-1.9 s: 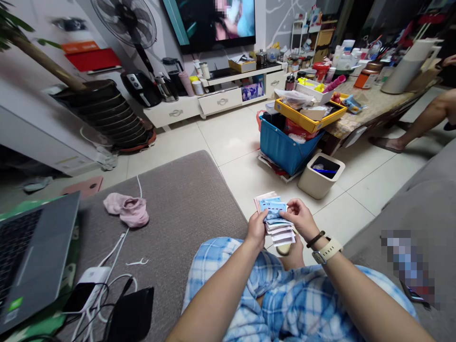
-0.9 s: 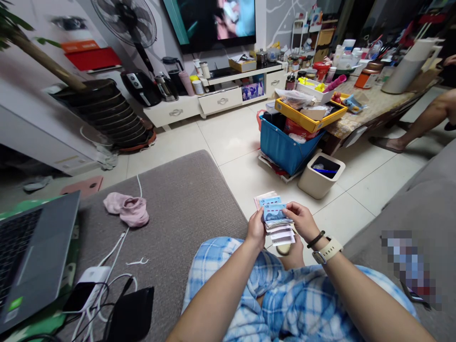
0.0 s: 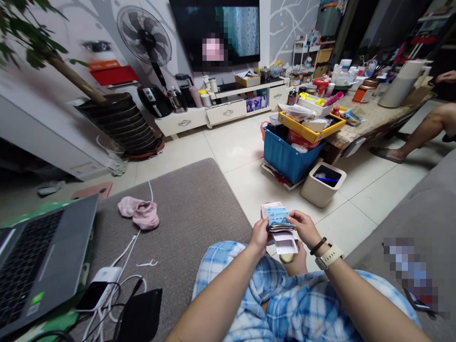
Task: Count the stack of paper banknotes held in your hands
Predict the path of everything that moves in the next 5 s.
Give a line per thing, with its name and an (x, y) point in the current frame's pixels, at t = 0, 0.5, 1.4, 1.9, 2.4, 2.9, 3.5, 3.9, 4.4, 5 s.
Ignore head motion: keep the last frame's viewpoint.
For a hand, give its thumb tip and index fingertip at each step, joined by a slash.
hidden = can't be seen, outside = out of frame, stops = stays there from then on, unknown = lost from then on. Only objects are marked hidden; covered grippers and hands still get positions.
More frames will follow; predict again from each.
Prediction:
stack of paper banknotes: (280, 227) (269, 207) (270, 216) stops
left hand: (272, 216)/(275, 218) (265, 202)/(267, 202) (265, 209)/(265, 208) (271, 211)/(270, 208) (266, 207)/(268, 209) stops
right hand: (286, 218)/(287, 222) (277, 203)/(277, 207) (274, 214)/(282, 218) (278, 209)/(283, 214) (279, 209)/(285, 215) (279, 208)/(281, 214) stops

